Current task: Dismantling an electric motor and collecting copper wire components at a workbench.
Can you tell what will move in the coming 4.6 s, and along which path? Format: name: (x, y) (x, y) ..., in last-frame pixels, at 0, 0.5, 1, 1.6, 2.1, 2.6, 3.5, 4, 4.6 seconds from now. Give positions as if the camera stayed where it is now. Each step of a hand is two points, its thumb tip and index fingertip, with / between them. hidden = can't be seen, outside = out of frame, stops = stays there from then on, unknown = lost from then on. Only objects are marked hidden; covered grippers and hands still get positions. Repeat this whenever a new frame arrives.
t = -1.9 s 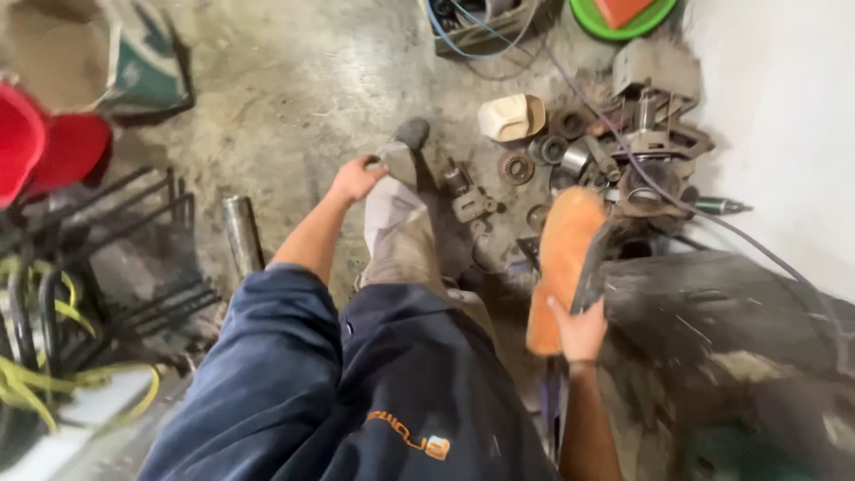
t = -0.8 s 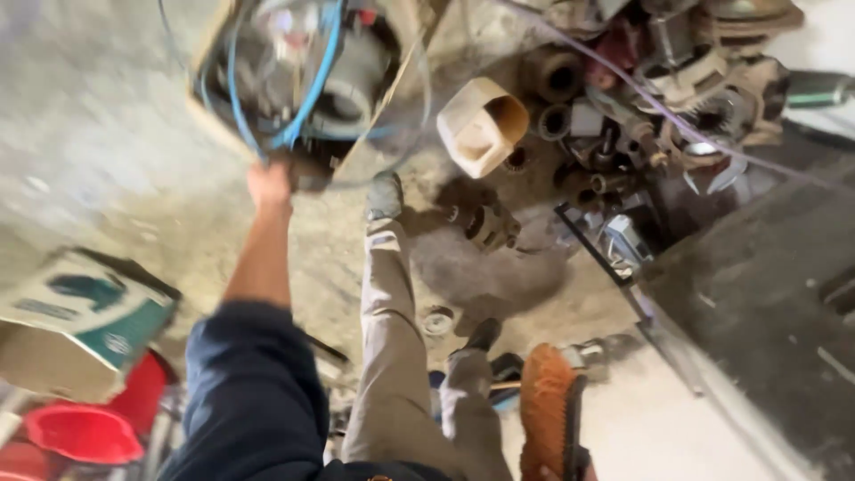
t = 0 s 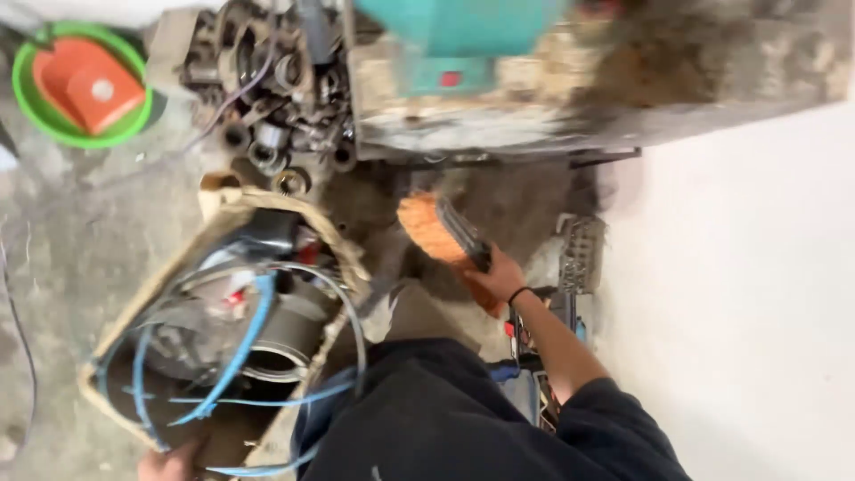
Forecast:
orange-bristled broom head: (454, 250) (626, 327) (755, 299) (834, 67) (718, 29) (730, 5) (671, 114) outside outside
cardboard box of scrap and cables: (227, 341) (508, 295) (635, 257) (649, 178) (650, 159) (649, 163) (620, 188) (704, 176) (779, 161)
left hand: (199, 432)/(197, 418) (386, 302)/(389, 302) (509, 266)/(507, 265) (521, 218)/(516, 223) (522, 214)/(519, 218) (521, 217)/(517, 222) (507, 220)/(500, 224) (581, 213)/(572, 216) (641, 205)/(636, 211)
right hand: (467, 272)/(483, 240) (620, 345)/(649, 344) (741, 321)/(782, 311) (826, 119)/outside (751, 74)/(771, 24) (752, 47)/(780, 2) (709, 133)/(699, 103) outside outside

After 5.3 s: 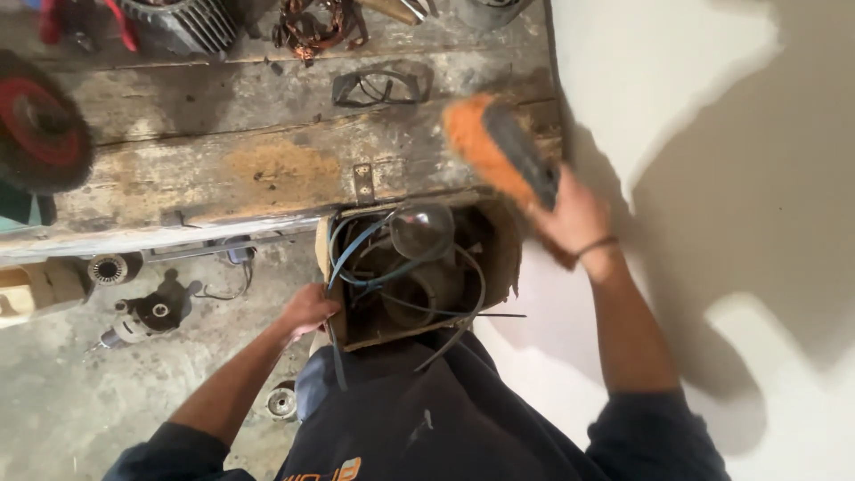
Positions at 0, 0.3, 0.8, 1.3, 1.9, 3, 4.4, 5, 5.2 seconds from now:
orange-bristled broom head: (510, 167) (481, 119) (449, 225) (441, 220) (433, 200) (398, 162) (372, 145) (317, 188) (294, 141)
cardboard box of scrap and cables: (418, 271) (405, 276) (388, 277) (379, 283) (369, 287) (292, 294) (292, 294) (280, 291) (279, 292)
left hand: (337, 307)/(338, 310) (321, 317)/(320, 323) (308, 330)/(304, 337) (298, 334)/(293, 344) (284, 348)/(279, 354) (203, 344)/(201, 350) (206, 347)/(205, 353) (191, 346)/(192, 351) (189, 344)/(188, 352)
right hand: (525, 204)/(550, 170) (497, 145)/(522, 107) (482, 255)/(487, 208) (468, 242)/(477, 200) (460, 233)/(468, 194) (383, 180)/(419, 164) (374, 166)/(401, 133) (310, 203)/(334, 174) (292, 164)/(316, 124)

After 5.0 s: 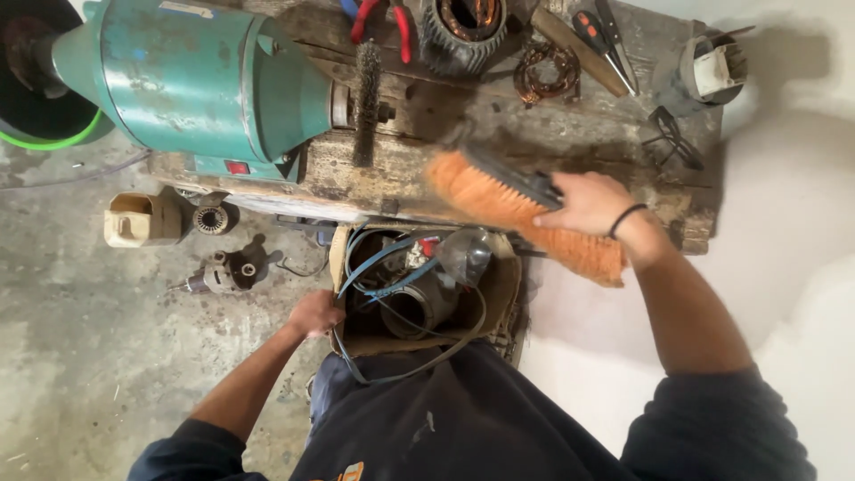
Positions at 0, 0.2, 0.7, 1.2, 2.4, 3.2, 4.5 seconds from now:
orange-bristled broom head: (524, 211) (518, 169) (587, 173) (602, 185) (580, 226) (591, 199) (591, 199)
right hand: (534, 225)/(552, 205) (534, 189)/(558, 162) (615, 198)/(633, 175) (641, 200)/(614, 199) (599, 247)/(580, 252) (538, 145)/(541, 125) (491, 116)/(499, 101)

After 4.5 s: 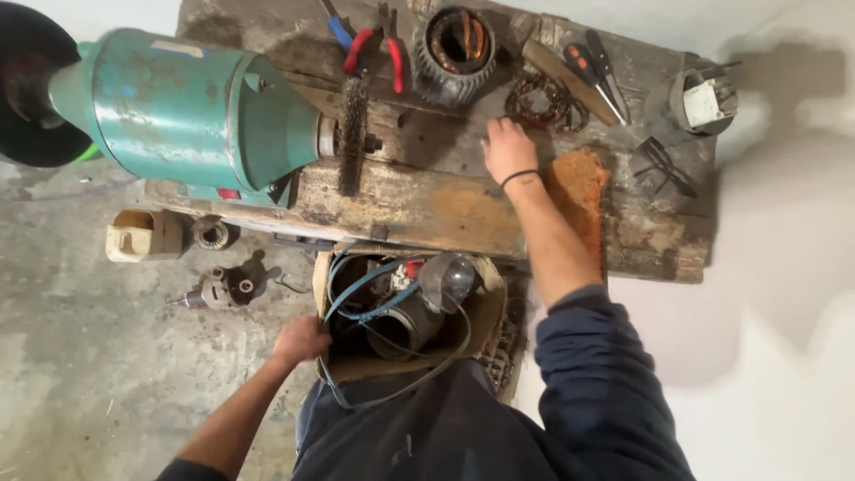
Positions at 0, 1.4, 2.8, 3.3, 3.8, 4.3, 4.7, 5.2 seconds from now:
right hand: (483, 143)/(491, 129) (410, 222)/(412, 217) (462, 220)/(489, 187) (418, 278)/(421, 240) (388, 173)/(405, 135) (371, 212)/(378, 174) (369, 178)/(375, 153) (385, 214)/(388, 189)

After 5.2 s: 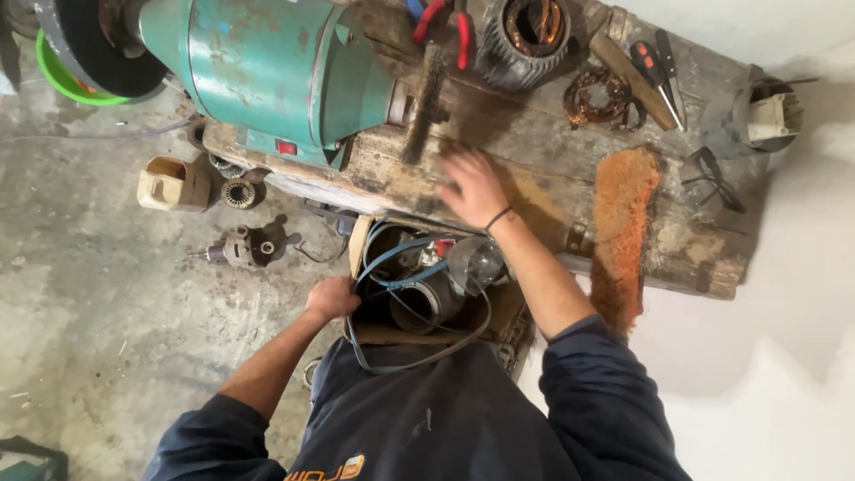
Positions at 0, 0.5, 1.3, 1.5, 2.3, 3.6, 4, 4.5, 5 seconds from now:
cardboard box of scrap and cables: (436, 283) (440, 288) (407, 311) (386, 321) (184, 388) (73, 186) (73, 167) stops
left hand: (353, 300)/(351, 294) (354, 299)/(354, 294) (336, 344)/(333, 340) (320, 384)/(316, 382) outside (3, 229)/(1, 220) outside outside (162, 335)/(186, 325)
right hand: (436, 185)/(440, 161) (541, 284)/(544, 279) (472, 309)/(474, 312) (458, 317)/(461, 320) (259, 334)/(269, 333) (164, 207)/(172, 203) (102, 336)/(123, 340) outside/(121, 480) outside/(265, 474)

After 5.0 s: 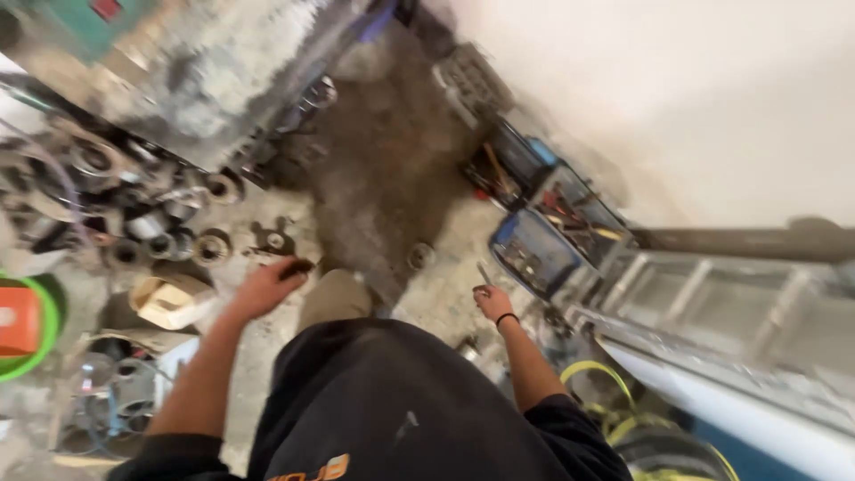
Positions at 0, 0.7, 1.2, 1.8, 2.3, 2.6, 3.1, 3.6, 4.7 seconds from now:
left hand: (300, 281)/(302, 268) (308, 47)/(304, 36) outside outside outside outside outside outside outside
right hand: (474, 292)/(472, 289) (467, 12)/(464, 9) outside outside outside outside outside outside outside

